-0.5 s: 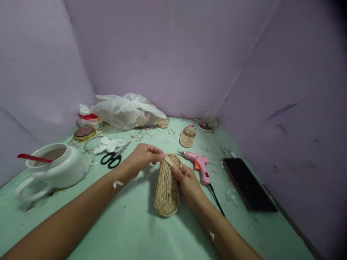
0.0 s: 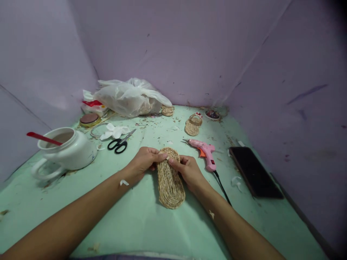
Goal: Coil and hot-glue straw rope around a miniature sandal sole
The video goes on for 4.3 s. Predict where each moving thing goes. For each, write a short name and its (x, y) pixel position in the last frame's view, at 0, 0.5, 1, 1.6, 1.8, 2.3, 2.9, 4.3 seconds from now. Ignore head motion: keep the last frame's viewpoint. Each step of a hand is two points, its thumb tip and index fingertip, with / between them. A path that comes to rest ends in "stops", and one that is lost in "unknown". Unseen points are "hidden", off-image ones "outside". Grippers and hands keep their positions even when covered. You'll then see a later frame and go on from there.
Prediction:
large woven straw sandal sole: (170, 179) (167, 178) (168, 181) (171, 183) (171, 182) (172, 187) (174, 178) (167, 178)
left hand: (169, 156)/(162, 161) (169, 159)/(165, 161) (166, 152)/(161, 156) (163, 147)/(160, 156) (165, 155)/(157, 159) (168, 157)/(158, 162) (167, 159)/(155, 163) (160, 156)/(158, 159)
right hand: (167, 160)/(167, 163) (166, 160)/(166, 161) (165, 162)/(165, 164) (166, 162)/(167, 165) (165, 163)/(166, 165) (164, 167)/(165, 171) (167, 162)/(168, 165) (164, 170)/(165, 154)

